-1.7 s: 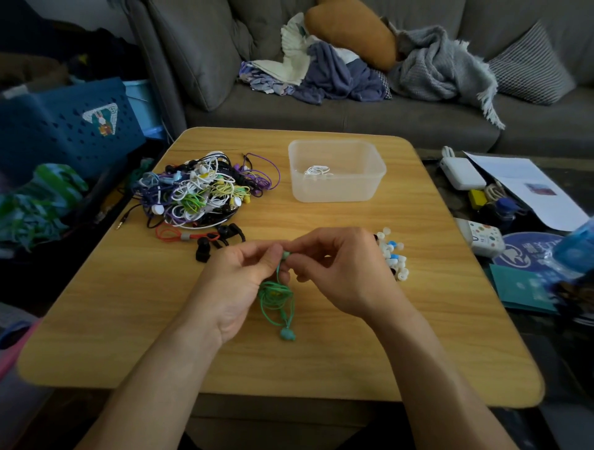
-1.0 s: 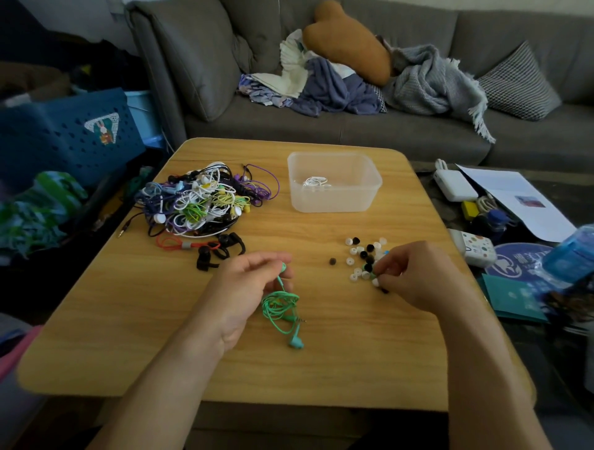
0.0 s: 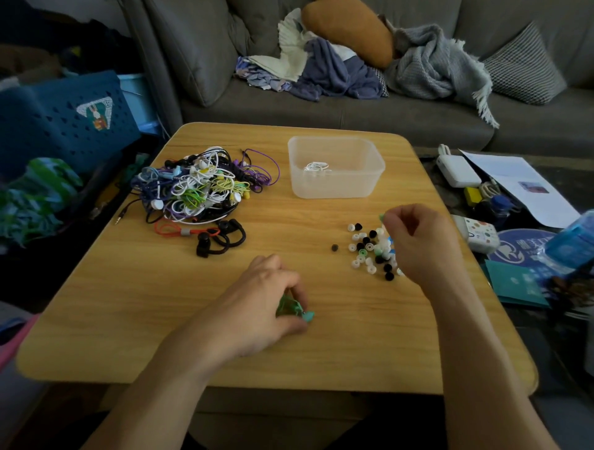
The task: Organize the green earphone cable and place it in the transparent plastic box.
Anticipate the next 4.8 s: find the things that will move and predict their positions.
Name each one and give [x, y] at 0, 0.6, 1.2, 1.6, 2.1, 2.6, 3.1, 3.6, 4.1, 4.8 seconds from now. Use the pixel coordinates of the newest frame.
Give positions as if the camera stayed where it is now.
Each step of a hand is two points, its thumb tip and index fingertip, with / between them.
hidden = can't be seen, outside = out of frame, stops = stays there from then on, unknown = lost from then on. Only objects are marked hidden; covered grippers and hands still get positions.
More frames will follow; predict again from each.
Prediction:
green earphones: [291, 307] [282, 274] [291, 291] [288, 295] [285, 305] [289, 304] [292, 303] [290, 306] [286, 307] [285, 309]
green silicone ear tip: [382, 218] [316, 238] [309, 239] [306, 246] [305, 255] [308, 257] [313, 253] [314, 256] [313, 263] [304, 259]
left hand: [319, 320]/[315, 299] [282, 237]/[298, 239] [297, 240]/[302, 248] [297, 241]/[302, 250] [299, 252]/[301, 275] [304, 248]/[311, 272] [309, 244]/[309, 271] [309, 245]/[311, 272] [309, 253]/[311, 278] [299, 251]/[307, 273]
right hand: [388, 211]/[384, 216] [323, 242]/[313, 235] [317, 245]/[308, 238] [318, 253]/[307, 245] [310, 257]/[304, 251] [313, 262]/[308, 251] [324, 258]/[311, 244] [319, 262]/[314, 253] [317, 268]/[312, 255] [307, 267]/[303, 253]

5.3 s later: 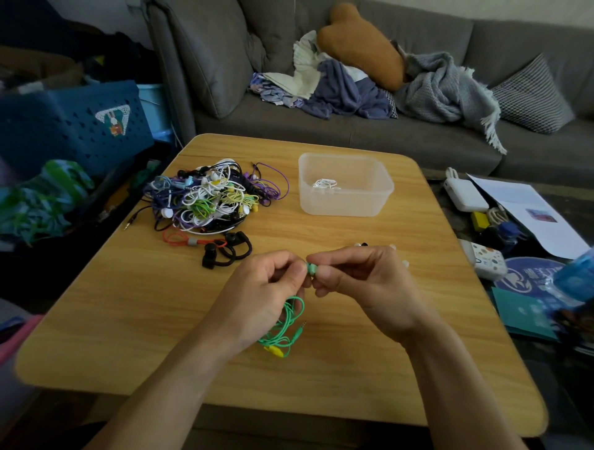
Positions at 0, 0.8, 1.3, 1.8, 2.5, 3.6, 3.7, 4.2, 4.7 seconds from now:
green silicone ear tip: [312, 269] [316, 273] [313, 268] [313, 264] [307, 264] hidden hidden [305, 260] [306, 258]
right hand: [319, 275]/[309, 262] [322, 284]/[315, 268] [321, 281]/[310, 263] [322, 275]/[309, 262] [310, 269]/[307, 259] [303, 267]/[308, 259] stops

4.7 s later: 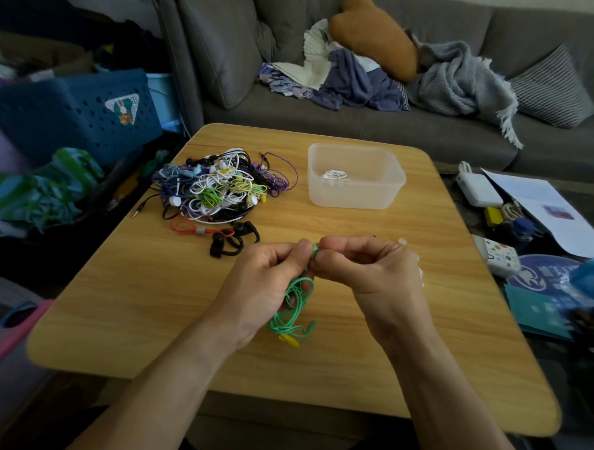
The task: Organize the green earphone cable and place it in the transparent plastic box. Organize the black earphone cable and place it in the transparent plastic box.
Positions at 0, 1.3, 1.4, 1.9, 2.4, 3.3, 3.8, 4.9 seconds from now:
green earphones: [292, 306] [304, 314] [301, 312] [299, 300] [298, 292] [304, 297] [323, 259] [344, 154]
green silicone ear tip: [315, 249] hidden hidden [310, 245] [308, 237] [316, 238] hidden hidden
left hand: [313, 241]/[325, 270] [316, 248]/[328, 234] [315, 245]/[334, 251] [305, 232]/[319, 265] [303, 230]/[321, 248] [308, 237]/[323, 220] [285, 227]/[302, 231] [284, 199]/[288, 194]
right hand: [313, 258]/[322, 246] [320, 246]/[322, 246] [318, 246]/[321, 246] [316, 242]/[319, 236] [314, 243]/[315, 219] [320, 252]/[316, 232] [301, 279]/[316, 213] [338, 129]/[338, 145]

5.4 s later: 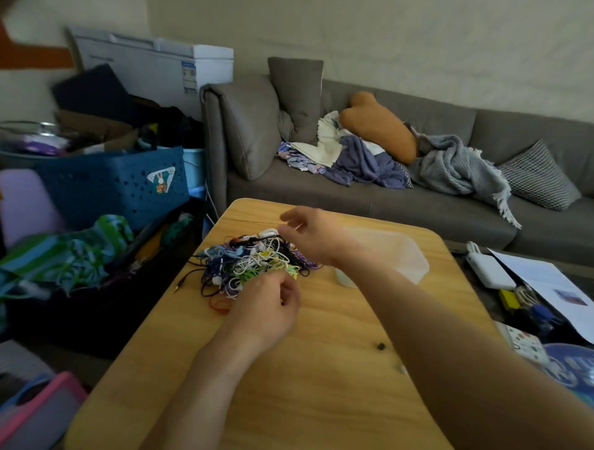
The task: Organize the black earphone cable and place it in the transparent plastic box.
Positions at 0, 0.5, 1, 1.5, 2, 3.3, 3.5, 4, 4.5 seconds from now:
green earphones: [365, 248] [361, 255] [356, 262] stops
black wired earphones: hidden [282, 234] [329, 247] [350, 369] [351, 392] [360, 421] [336, 403] [353, 403] [347, 406]
black silicone ear tip: hidden hidden hidden hidden hidden [396, 325] [389, 333] [385, 332] [390, 341]
left hand: [296, 283]/[299, 286] [266, 261]/[267, 257] [340, 283]/[311, 244] [349, 326]/[358, 327] [344, 320]/[350, 318] [376, 344]/[380, 343] [367, 331]/[371, 321] [370, 329]/[367, 318] [377, 337]/[377, 326]
right hand: [277, 227]/[280, 220] [281, 221]/[280, 228] [333, 205]/[327, 209] [366, 338]/[356, 326] [352, 360]/[337, 347] [400, 330]/[398, 310] [395, 349]/[387, 328] [388, 346]/[386, 328] [397, 363]/[385, 332]

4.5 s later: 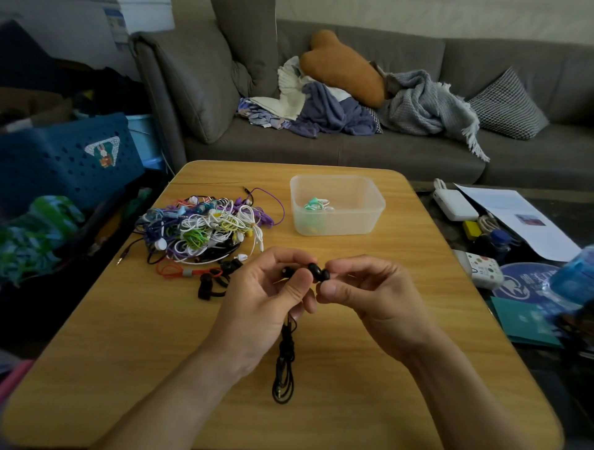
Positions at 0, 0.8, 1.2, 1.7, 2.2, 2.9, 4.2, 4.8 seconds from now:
black wired earphones: [287, 345] [275, 339] [270, 282] [267, 291] [265, 342] [287, 336] [289, 347] [279, 355]
black silicone ear tip: [325, 276] [308, 277] [305, 278] [299, 285] [292, 273] [320, 297] hidden [299, 319]
black silicone ear tip: hidden hidden hidden hidden hidden hidden [298, 270] [305, 295]
left hand: [314, 274]/[317, 264] [293, 264]/[302, 263] [297, 268]/[306, 269] [288, 275]/[299, 279] [282, 265]/[290, 270] [285, 306]/[303, 281] [285, 268]/[299, 262] [289, 285]/[304, 282]
right hand: [327, 295]/[324, 269] [314, 284]/[308, 270] [312, 287]/[308, 272] [303, 291]/[303, 278] [297, 275]/[289, 256] [368, 255]/[362, 260] [301, 277]/[303, 268] [310, 307]/[304, 293]

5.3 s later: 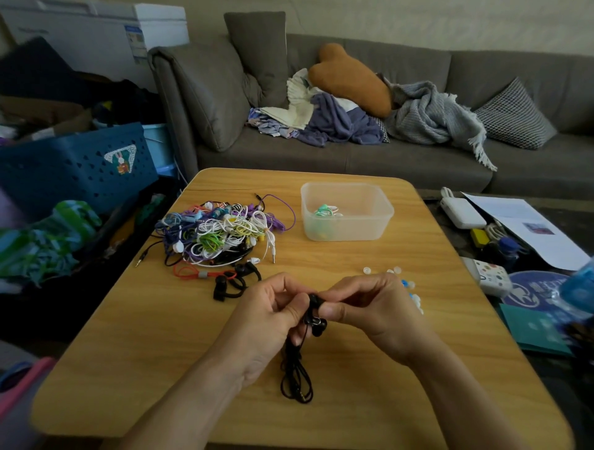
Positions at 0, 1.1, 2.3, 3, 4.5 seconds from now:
black silicone ear tip: [317, 330] [304, 319] hidden hidden hidden
black silicone ear tip: [318, 302] [308, 292] [308, 292] [299, 287] [309, 294]
left hand: [307, 297]/[311, 301] [293, 285]/[297, 290] [293, 288]/[297, 293] [285, 285]/[292, 290] [299, 292]/[307, 297]
right hand: [322, 312]/[319, 299] [314, 297]/[308, 287] [308, 296]/[299, 293] [301, 295]/[298, 281] [311, 307]/[307, 297]

